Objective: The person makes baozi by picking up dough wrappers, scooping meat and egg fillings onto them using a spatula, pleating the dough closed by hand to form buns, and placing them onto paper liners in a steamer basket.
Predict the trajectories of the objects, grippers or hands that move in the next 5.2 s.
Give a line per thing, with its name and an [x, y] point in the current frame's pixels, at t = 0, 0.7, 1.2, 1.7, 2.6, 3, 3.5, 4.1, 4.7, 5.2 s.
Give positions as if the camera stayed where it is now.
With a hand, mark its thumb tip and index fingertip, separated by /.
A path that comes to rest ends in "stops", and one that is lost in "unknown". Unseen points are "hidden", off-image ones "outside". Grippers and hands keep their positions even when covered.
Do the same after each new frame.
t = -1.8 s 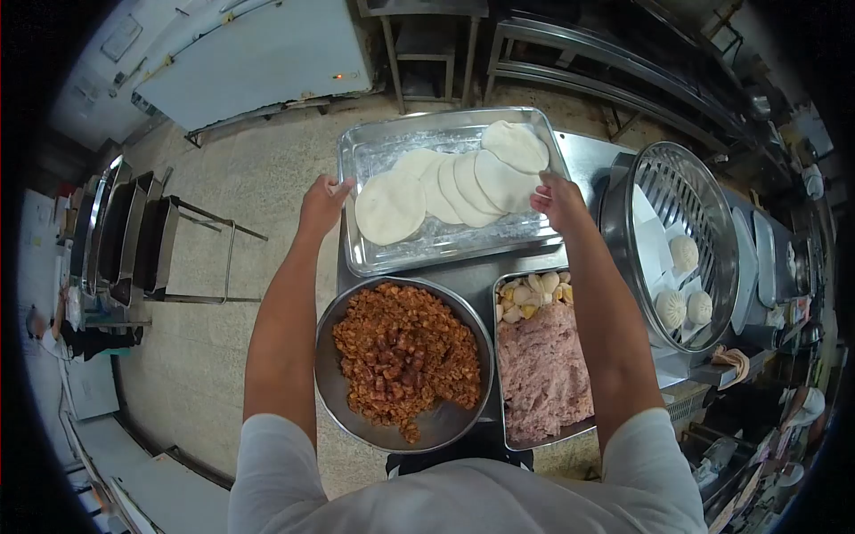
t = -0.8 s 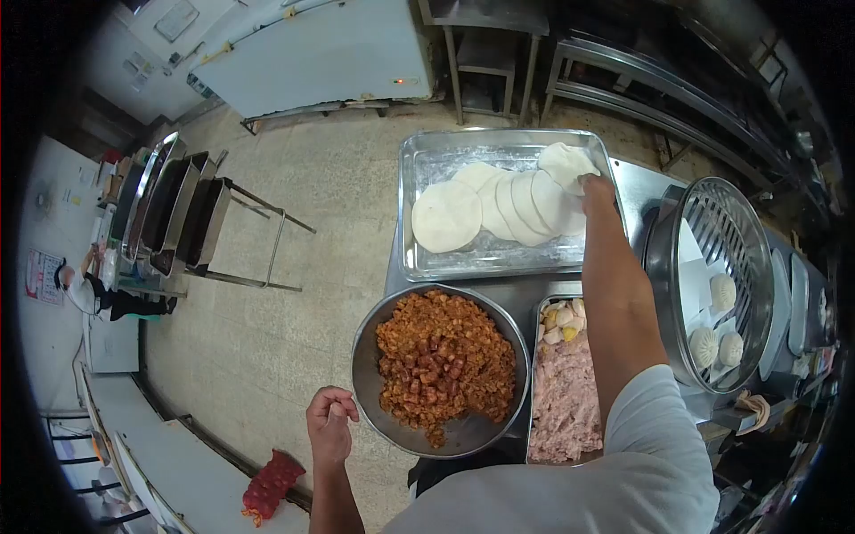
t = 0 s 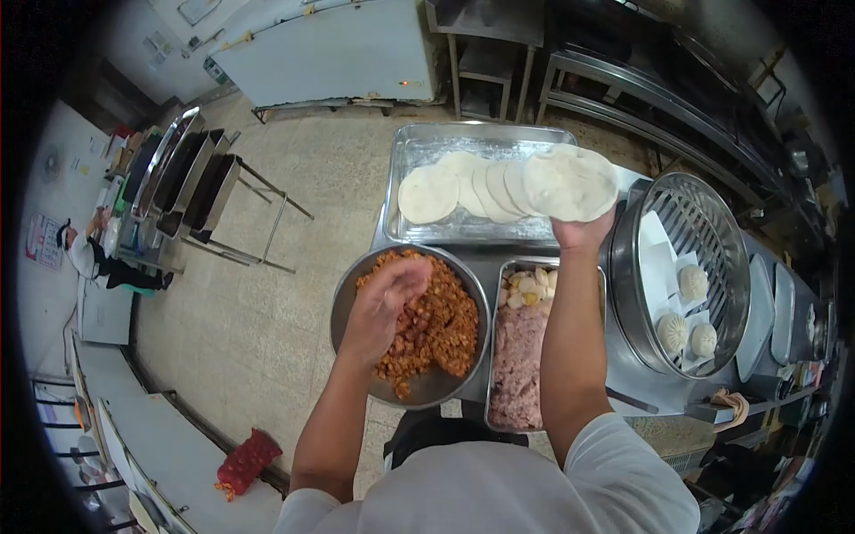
round dough wrapper: [570, 183] [398, 412] [383, 469] [459, 468] [470, 467] [450, 465] [454, 463] [452, 470] [425, 486] [417, 449]
metal spatula: [628, 399] [628, 399] [628, 399] [628, 399] [628, 399] [628, 399] [605, 394] [618, 391] [583, 378] [484, 344]
left hand: [392, 294]/[419, 263] [374, 415]/[383, 394] [315, 468]/[368, 433] [388, 468]/[451, 434] [397, 473]/[454, 434] [398, 486]/[434, 443] [432, 497]/[414, 446] [390, 494]/[417, 435] [376, 501]/[397, 460] [384, 452]/[398, 415]
right hand: [620, 194]/[590, 160] [419, 381]/[410, 362] [401, 456]/[396, 430] [475, 488]/[465, 463] [546, 456]/[519, 439] [604, 435]/[594, 420] [616, 421]/[619, 410] [647, 411]/[647, 407] [633, 395]/[626, 389] [521, 354]/[508, 348]

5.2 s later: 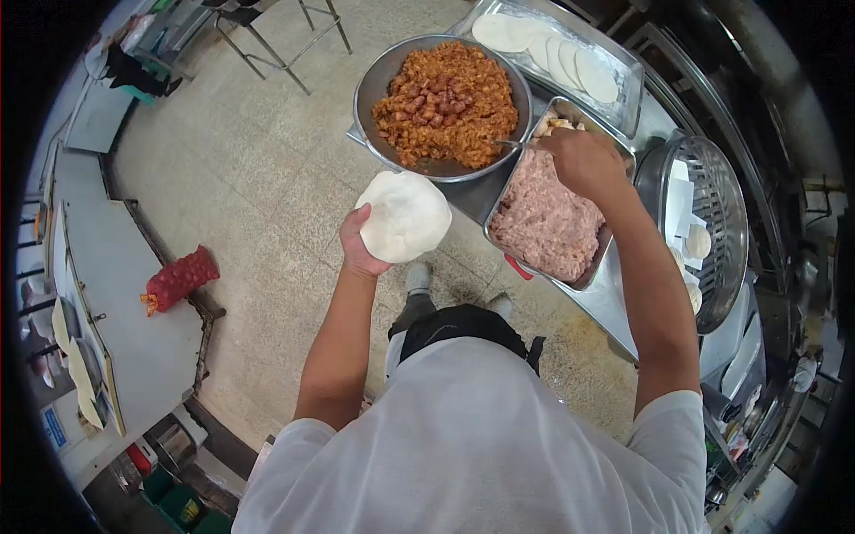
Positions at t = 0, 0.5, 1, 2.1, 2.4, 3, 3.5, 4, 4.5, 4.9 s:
round dough wrapper: [403, 216] [399, 214] [412, 224] [375, 230] [386, 231] [400, 210] [401, 222] [370, 206] [373, 211] [376, 215]
metal spatula: [518, 144] [505, 155] [490, 172] [484, 156] [499, 147] [471, 175] [453, 211] [470, 164] [442, 194] [422, 215]
left hand: [363, 205]/[395, 179] [355, 201]/[390, 176] [372, 205]/[407, 187] [312, 242]/[355, 196] [336, 232]/[374, 201] [373, 202]/[392, 184] [375, 216]/[396, 195] [344, 201]/[362, 181] unknown
right hand: [563, 152]/[547, 147] [536, 152]/[519, 149] [527, 185]/[512, 174] [522, 167]/[511, 164] [534, 155]/[529, 152] [507, 191]/[496, 181] [508, 236]/[491, 223] [500, 184]/[491, 173] [480, 215]/[465, 199] [484, 242]/[466, 227]

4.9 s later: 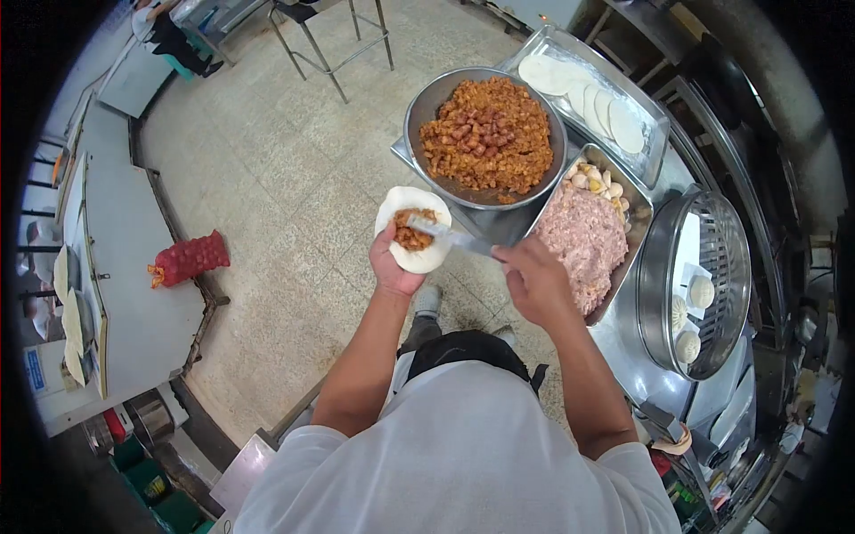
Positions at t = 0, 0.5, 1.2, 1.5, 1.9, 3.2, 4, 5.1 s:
round dough wrapper: [413, 230] [406, 211] [426, 176] [395, 191] hidden [488, 196] [438, 254] [464, 236]
metal spatula: [454, 236] [520, 170] [507, 161] [509, 168] [495, 163] [523, 214] [555, 188] [510, 255]
left hand: [390, 223]/[410, 203] [359, 220]/[396, 185] [396, 164]/[417, 151] [364, 183]/[387, 164] unknown
right hand: [514, 268]/[500, 252] [557, 195]/[551, 183] [548, 199]/[546, 186] [545, 189]/[541, 182] [524, 178]/[522, 175] [570, 278]/[564, 252] [579, 198]/[581, 203] [564, 300]/[554, 281]

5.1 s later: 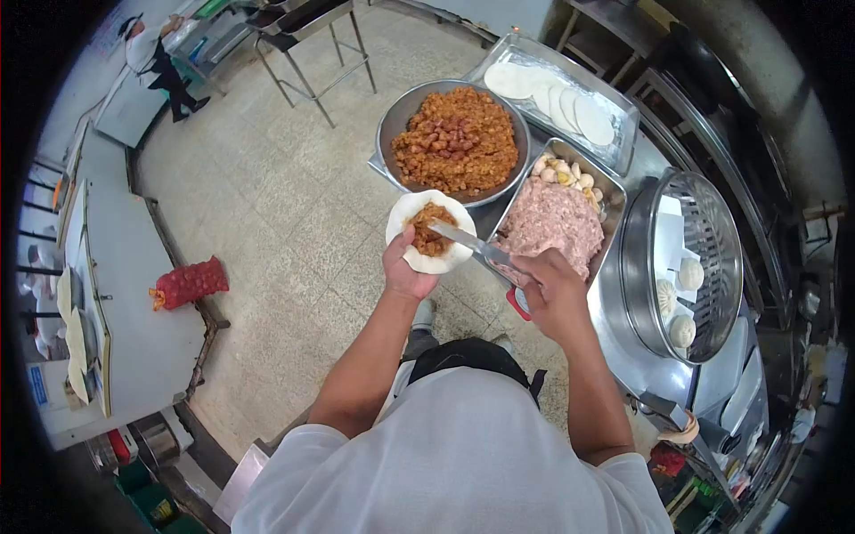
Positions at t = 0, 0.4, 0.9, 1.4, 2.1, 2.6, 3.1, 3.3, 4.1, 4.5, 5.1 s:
round dough wrapper: [430, 231] [463, 261] [482, 303] [474, 283] [522, 266] [536, 267] [538, 240] [535, 243] [507, 241] [479, 238] [501, 259]
metal spatula: [472, 242] [605, 274] [589, 302] [575, 311] [593, 288] [581, 293] [561, 258] [566, 262] [575, 264] [576, 304] [585, 275]
left hand: [410, 227]/[423, 201] [439, 258]/[465, 235] [462, 294]/[490, 279] [452, 279]/[478, 260] [502, 248]/[527, 236] [514, 253]/[540, 237] [520, 243]/[538, 211] [523, 252]/[540, 220] [491, 236]/[506, 214] [456, 246]/[468, 213] [471, 246]/[501, 235]
right hand: [529, 281]/[517, 263] [642, 314]/[634, 300] [619, 322]/[609, 314] [594, 326]/[590, 322] [608, 313]/[608, 303] [612, 329]/[609, 311] [582, 315]/[584, 298] [599, 319]/[600, 298] [608, 308]/[604, 289] [599, 318]/[591, 310] [610, 307]/[610, 296]

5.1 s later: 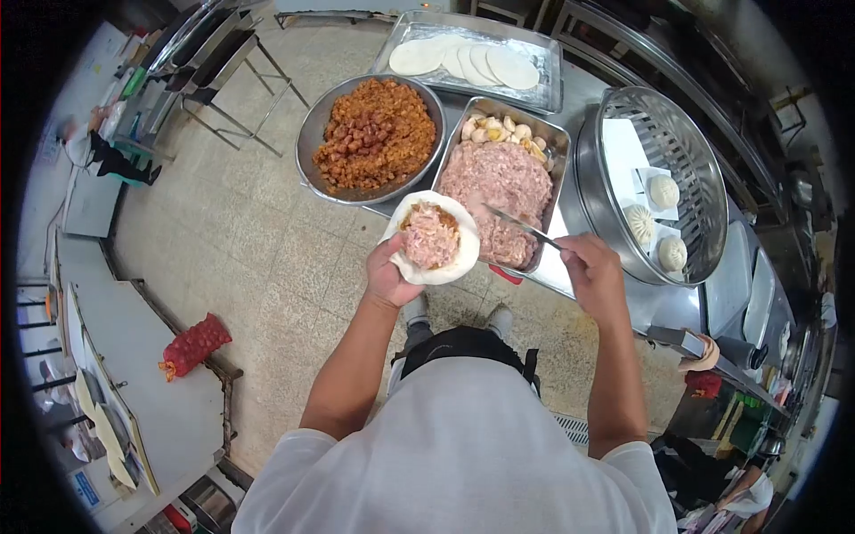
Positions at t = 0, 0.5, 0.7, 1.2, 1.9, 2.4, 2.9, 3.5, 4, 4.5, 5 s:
round dough wrapper: [432, 238] [415, 225] [409, 234] [402, 251] [408, 212] [394, 194] [413, 222] [412, 223] [417, 227] [415, 228] [442, 192]
metal spatula: [525, 227] [526, 235] [510, 241] [513, 251] [486, 222] [551, 184] [537, 147] [532, 131] [524, 129] [526, 134] [526, 140]
left hand: [394, 235]/[427, 213] [386, 224]/[409, 199] [381, 227]/[404, 205] [375, 258]/[397, 226] [373, 204]/[411, 182] [346, 182]/[384, 167] [350, 207]/[404, 185] [356, 213]/[401, 191] [362, 217]/[405, 193] [356, 220]/[403, 196] [409, 175]/[436, 164]
right hand: [565, 252]/[559, 242] [575, 261]/[564, 249] [554, 260]/[543, 251] [546, 264]/[540, 256] [545, 260]/[536, 244] [596, 229]/[593, 217] [572, 162]/[572, 162] [569, 138]/[555, 133] [567, 128]/[555, 124] [559, 131]/[554, 128] [563, 142]/[563, 136]

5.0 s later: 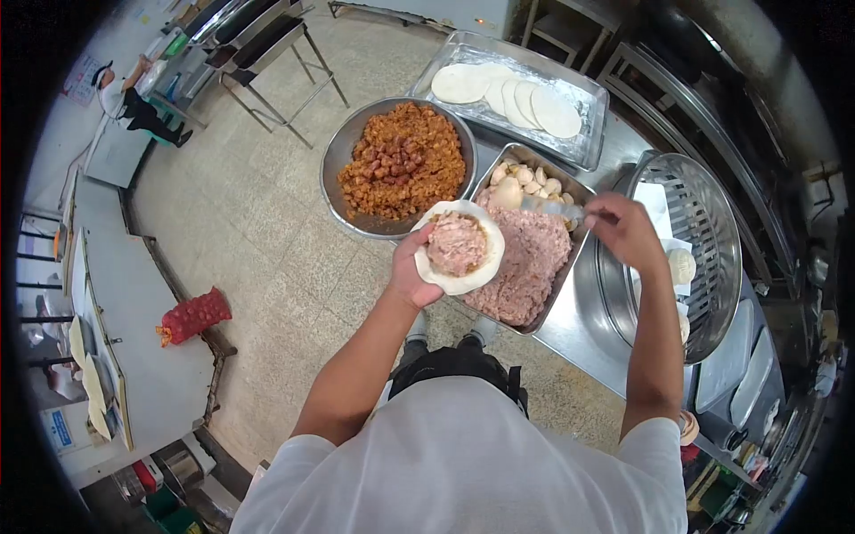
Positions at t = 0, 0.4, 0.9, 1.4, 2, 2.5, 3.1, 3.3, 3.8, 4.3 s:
round dough wrapper: [458, 247] [474, 251] [468, 254] [428, 267] [504, 348] [596, 402] [634, 418] [611, 414] [607, 398] [609, 400]
metal spatula: [553, 208] [531, 266] [504, 264] [550, 292] [577, 300] stops
boiled egg piece: [506, 195] [480, 246] [470, 244] [442, 254] [506, 355] [595, 403] [629, 412] [609, 405] [603, 395] [601, 398]
left hand: [429, 224]/[458, 215] [459, 236]/[486, 221] [443, 229]/[474, 221] [398, 247]/[444, 246] [506, 331]/[522, 327] [604, 390]/[607, 376] [635, 420]/[641, 387] [618, 420]/[628, 390] [619, 395]/[621, 371] [615, 395]/[618, 370]
right hand: [590, 219]/[591, 212] [567, 283]/[570, 279] [555, 314]/[548, 290] [580, 315]/[579, 310] [566, 365]/[526, 327] [645, 409]/[618, 383] [669, 424]/[655, 397] [645, 406]/[624, 387] [639, 394]/[616, 375] [651, 404]/[626, 380]

